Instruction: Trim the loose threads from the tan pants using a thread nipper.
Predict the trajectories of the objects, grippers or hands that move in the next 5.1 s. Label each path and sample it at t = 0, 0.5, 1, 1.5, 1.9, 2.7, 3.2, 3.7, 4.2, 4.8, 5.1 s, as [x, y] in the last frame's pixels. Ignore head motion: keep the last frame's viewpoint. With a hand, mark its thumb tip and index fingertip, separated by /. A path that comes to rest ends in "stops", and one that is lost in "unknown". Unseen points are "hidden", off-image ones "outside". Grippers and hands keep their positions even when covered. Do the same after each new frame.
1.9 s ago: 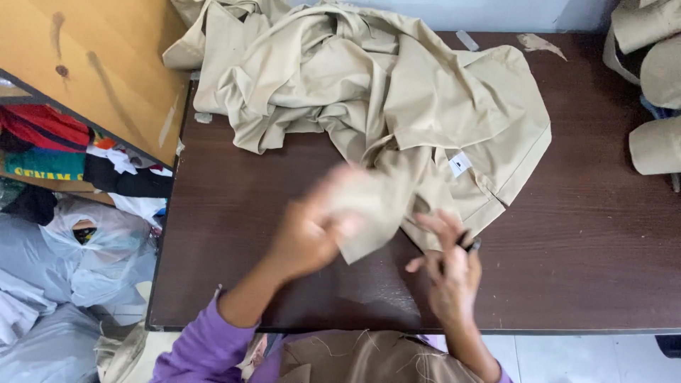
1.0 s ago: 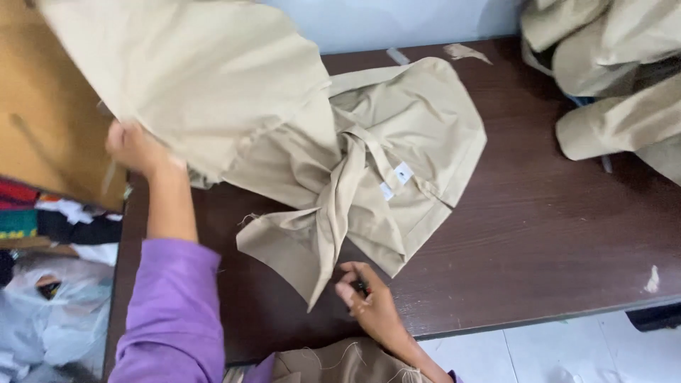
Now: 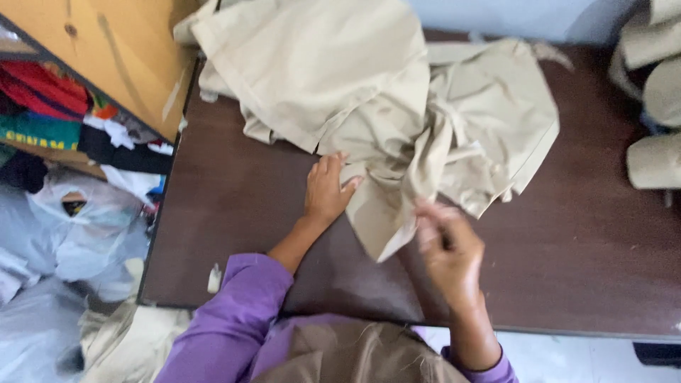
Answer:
tan garment: [396, 106] [394, 115] [403, 110] [407, 119] [401, 123] [399, 113] [400, 116] [399, 118] [393, 117] stops
black and red thread nipper: [423, 261] [428, 259] [460, 253] [421, 254] [392, 264] [373, 197] [377, 194] [393, 210] [412, 215] [395, 209] [387, 205]
left hand: [360, 182]/[345, 161] [358, 201]/[353, 198] [376, 228]/[386, 227] [391, 258]/[397, 250] [367, 223]/[373, 218] [356, 180]/[361, 175] [359, 186]/[363, 177] [377, 203]/[381, 198] [370, 198]/[375, 192] [363, 188]/[365, 180] [371, 200]/[370, 193]
right hand: [418, 217]/[423, 203] [414, 254]/[413, 238] [431, 238]/[431, 233] [400, 241]/[397, 262] [381, 271]/[372, 273] [369, 201]/[375, 192] [372, 199]/[377, 192] [388, 210]/[389, 204] [384, 205]/[396, 192] [374, 218]/[364, 215] [382, 209]/[377, 205]

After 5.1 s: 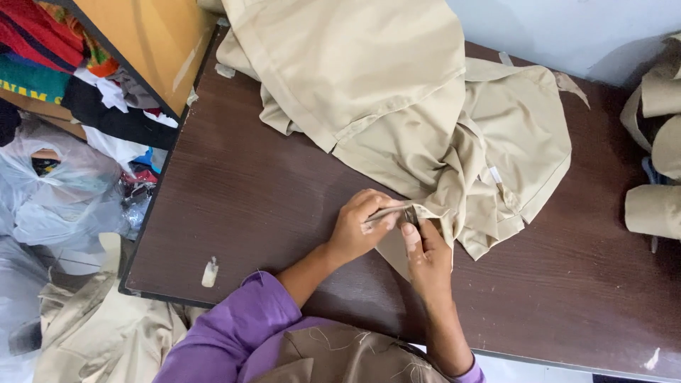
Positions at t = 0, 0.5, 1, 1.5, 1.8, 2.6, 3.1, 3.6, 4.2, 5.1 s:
black and red thread nipper: [412, 220] [416, 224] [419, 230] [411, 220] [428, 226] [427, 234] [458, 232] [443, 265] [434, 254] [425, 257]
left hand: [397, 213]/[397, 206] [405, 220]/[408, 215] [399, 212]/[402, 206] [402, 215]/[405, 211] [403, 221]/[400, 210] [405, 233]/[404, 241] [435, 279]/[408, 281] [395, 216]/[397, 229] [416, 238]/[407, 230] [411, 238]/[413, 229]
right hand: [407, 223]/[401, 218] [411, 226]/[406, 229] [407, 231]/[410, 229] [409, 223]/[407, 229] [421, 231]/[418, 239] [427, 240]/[411, 253] [439, 227]/[436, 240] [425, 240]/[434, 238] [427, 243]/[422, 239] [419, 259]/[421, 270]

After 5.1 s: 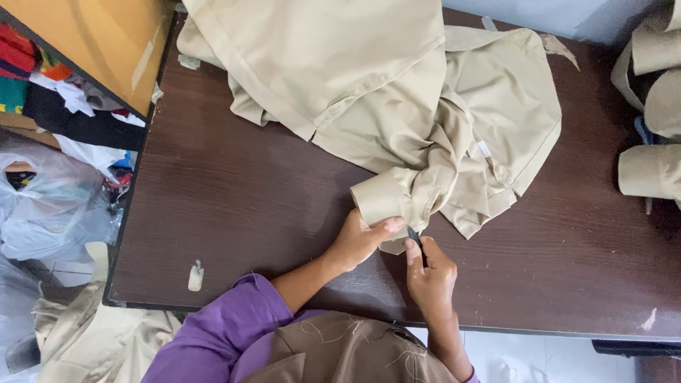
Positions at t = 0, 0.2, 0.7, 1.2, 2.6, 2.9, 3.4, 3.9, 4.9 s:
black and red thread nipper: [416, 240] [420, 243] [418, 239] [429, 241] [455, 200] [480, 209] [450, 204] [445, 195] [426, 223]
left hand: [400, 222]/[402, 212] [399, 219]/[400, 208] [405, 224]/[403, 216] [403, 228]/[403, 221] [400, 231]/[396, 232] [401, 231]/[395, 234] [379, 191]/[384, 193] [400, 216]/[400, 212] [379, 196]/[384, 201]
right hand: [410, 243]/[413, 253] [412, 245]/[415, 256] [410, 241]/[409, 247] [417, 240]/[418, 244] [442, 190]/[449, 197] [456, 201]/[459, 202] [435, 205]/[432, 214] [423, 195]/[422, 190] [442, 208]/[435, 221]

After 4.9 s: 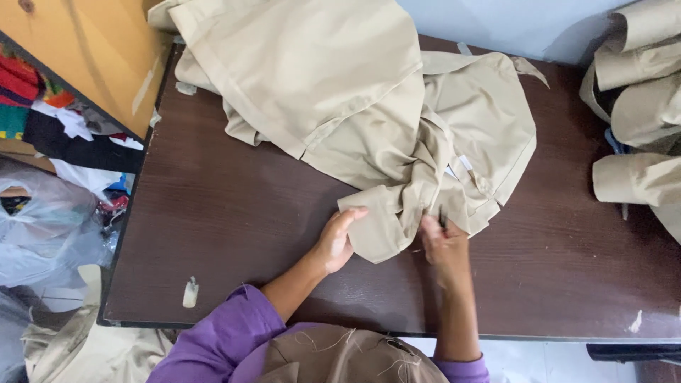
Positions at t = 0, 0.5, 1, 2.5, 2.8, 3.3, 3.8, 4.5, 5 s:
black and red thread nipper: [413, 233] [406, 245] [450, 245] [481, 250] [470, 248] [466, 257] [410, 252] [422, 240] [394, 279]
left hand: [367, 208]/[372, 213] [343, 200]/[334, 187] [369, 206]/[369, 204] [353, 191]/[378, 188] [352, 191]/[382, 190] [368, 209]/[391, 209] [377, 219]/[394, 220] [383, 224]/[393, 232] [372, 210]/[385, 216]
right hand: [427, 218]/[421, 231] [383, 240]/[398, 232] [442, 244]/[444, 238] [462, 241]/[462, 242] [453, 239]/[452, 240] [452, 240]/[456, 234] [392, 237]/[392, 235] [399, 235]/[401, 237] [374, 286]/[375, 281]

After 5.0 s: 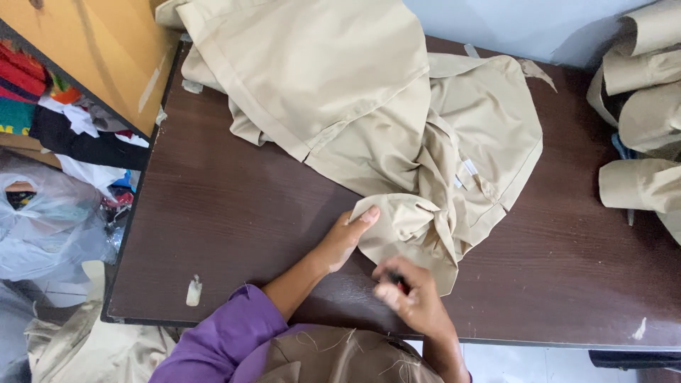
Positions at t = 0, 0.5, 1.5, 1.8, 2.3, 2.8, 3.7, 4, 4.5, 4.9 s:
black and red thread nipper: [397, 281] [416, 251] [384, 271] [416, 257] [406, 244] [414, 247] [415, 251] [412, 267] [442, 255] [409, 250]
left hand: [376, 211]/[388, 217] [384, 221]/[391, 225] [386, 224]/[390, 220] [383, 220]/[387, 216] [384, 221]/[387, 217] [376, 212]/[382, 208] [381, 217]/[387, 214] [384, 220]/[388, 214] [378, 205]/[384, 204] [376, 202]/[382, 202]
right hand: [377, 288]/[378, 282] [396, 248]/[409, 246] [370, 265]/[370, 261] [402, 257]/[405, 251] [395, 246]/[405, 243] [406, 248]/[408, 246] [397, 246]/[410, 243] [391, 254]/[395, 263] [418, 244]/[420, 258] [397, 243]/[397, 247]

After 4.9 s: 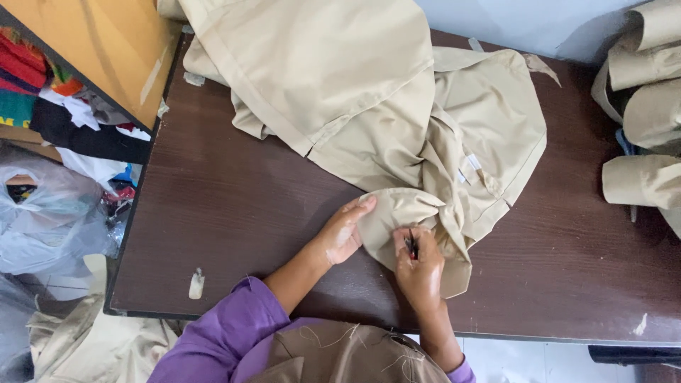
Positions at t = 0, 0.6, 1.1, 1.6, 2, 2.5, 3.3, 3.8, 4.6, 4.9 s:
tan garment: [400, 117] [400, 118] [397, 118] [399, 119] [402, 119] [402, 118] [405, 116] [402, 115] [397, 95] [390, 73]
black and red thread nipper: [412, 245] [388, 281] [367, 277] [422, 266] [465, 258] [476, 255] [450, 244] [422, 218] [429, 147] [428, 106]
left hand: [378, 196]/[385, 197] [361, 188]/[388, 192] [361, 189]/[387, 180] [358, 188]/[382, 176] [361, 186]/[385, 175] [393, 216]/[360, 169] [344, 182]/[381, 182] [375, 203]/[383, 198] [360, 144]/[365, 137] [363, 113]/[363, 111]
right hand: [399, 238]/[399, 241] [371, 274]/[382, 264] [360, 277]/[368, 263] [384, 279]/[380, 271] [442, 255]/[454, 253] [464, 242]/[458, 248] [436, 236]/[426, 239] [407, 210]/[423, 199] [410, 139]/[404, 143] [412, 95]/[406, 99]

